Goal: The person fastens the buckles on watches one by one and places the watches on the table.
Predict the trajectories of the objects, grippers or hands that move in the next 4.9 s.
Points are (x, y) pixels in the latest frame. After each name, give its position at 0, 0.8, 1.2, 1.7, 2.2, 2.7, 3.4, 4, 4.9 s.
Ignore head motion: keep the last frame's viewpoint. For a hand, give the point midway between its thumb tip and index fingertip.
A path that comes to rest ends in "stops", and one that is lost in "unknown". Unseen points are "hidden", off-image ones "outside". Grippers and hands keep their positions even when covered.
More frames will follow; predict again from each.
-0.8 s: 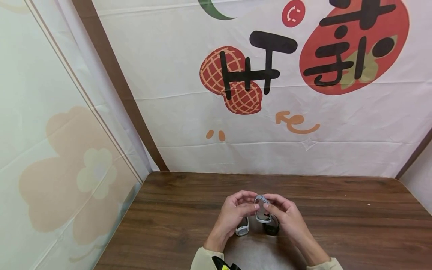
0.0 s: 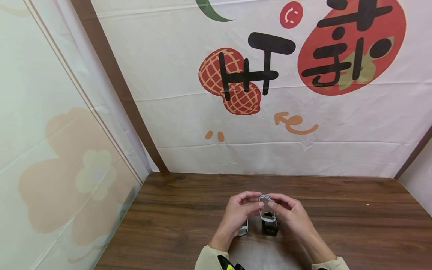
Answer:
light blue strap watch: (267, 208) (282, 210) (289, 213) (296, 216) (297, 219) stops
left hand: (254, 199) (268, 200) (275, 204) (282, 206) (283, 210) (283, 214) (283, 213) (281, 211) (278, 210)
right hand: (259, 199) (274, 200) (281, 202) (287, 204) (289, 208) (288, 213) stops

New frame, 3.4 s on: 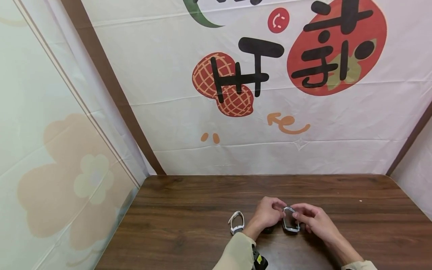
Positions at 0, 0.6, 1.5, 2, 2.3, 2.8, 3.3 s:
left hand: (277, 212) (275, 210) (273, 209) (272, 209) (272, 207) (266, 199) (250, 192)

